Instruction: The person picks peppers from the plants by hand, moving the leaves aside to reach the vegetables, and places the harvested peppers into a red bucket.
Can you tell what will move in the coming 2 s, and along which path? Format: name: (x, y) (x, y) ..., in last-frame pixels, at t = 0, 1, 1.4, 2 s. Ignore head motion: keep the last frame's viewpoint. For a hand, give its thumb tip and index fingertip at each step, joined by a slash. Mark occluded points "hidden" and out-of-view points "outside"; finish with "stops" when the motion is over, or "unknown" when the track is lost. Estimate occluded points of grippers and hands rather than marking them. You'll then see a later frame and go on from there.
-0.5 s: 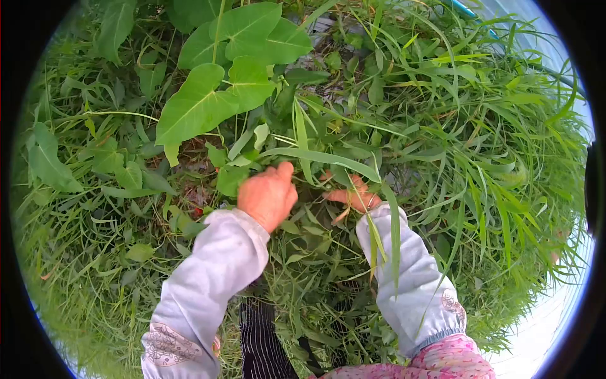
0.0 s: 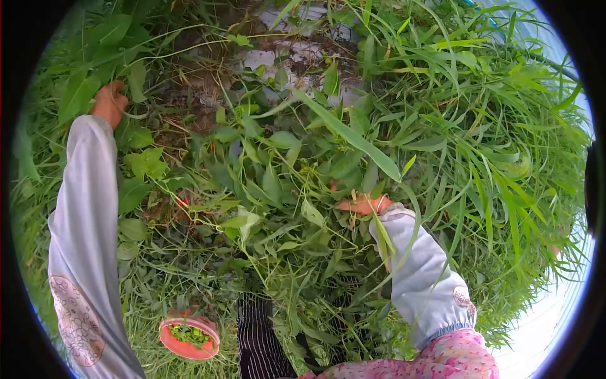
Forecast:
leafy pepper plant with green peppers: (294, 194) (287, 250) (282, 250) (277, 252)
vine with large arrow-shaped leaves: (99, 62) (179, 87) hidden hidden
left hand: (132, 104)/(133, 90) (277, 291)/(280, 278) (243, 296)/(256, 278) (312, 296)/(312, 292)
right hand: (336, 206)/(328, 186) (325, 240)/(305, 229) (321, 245)/(307, 234) (314, 245)/(300, 232)

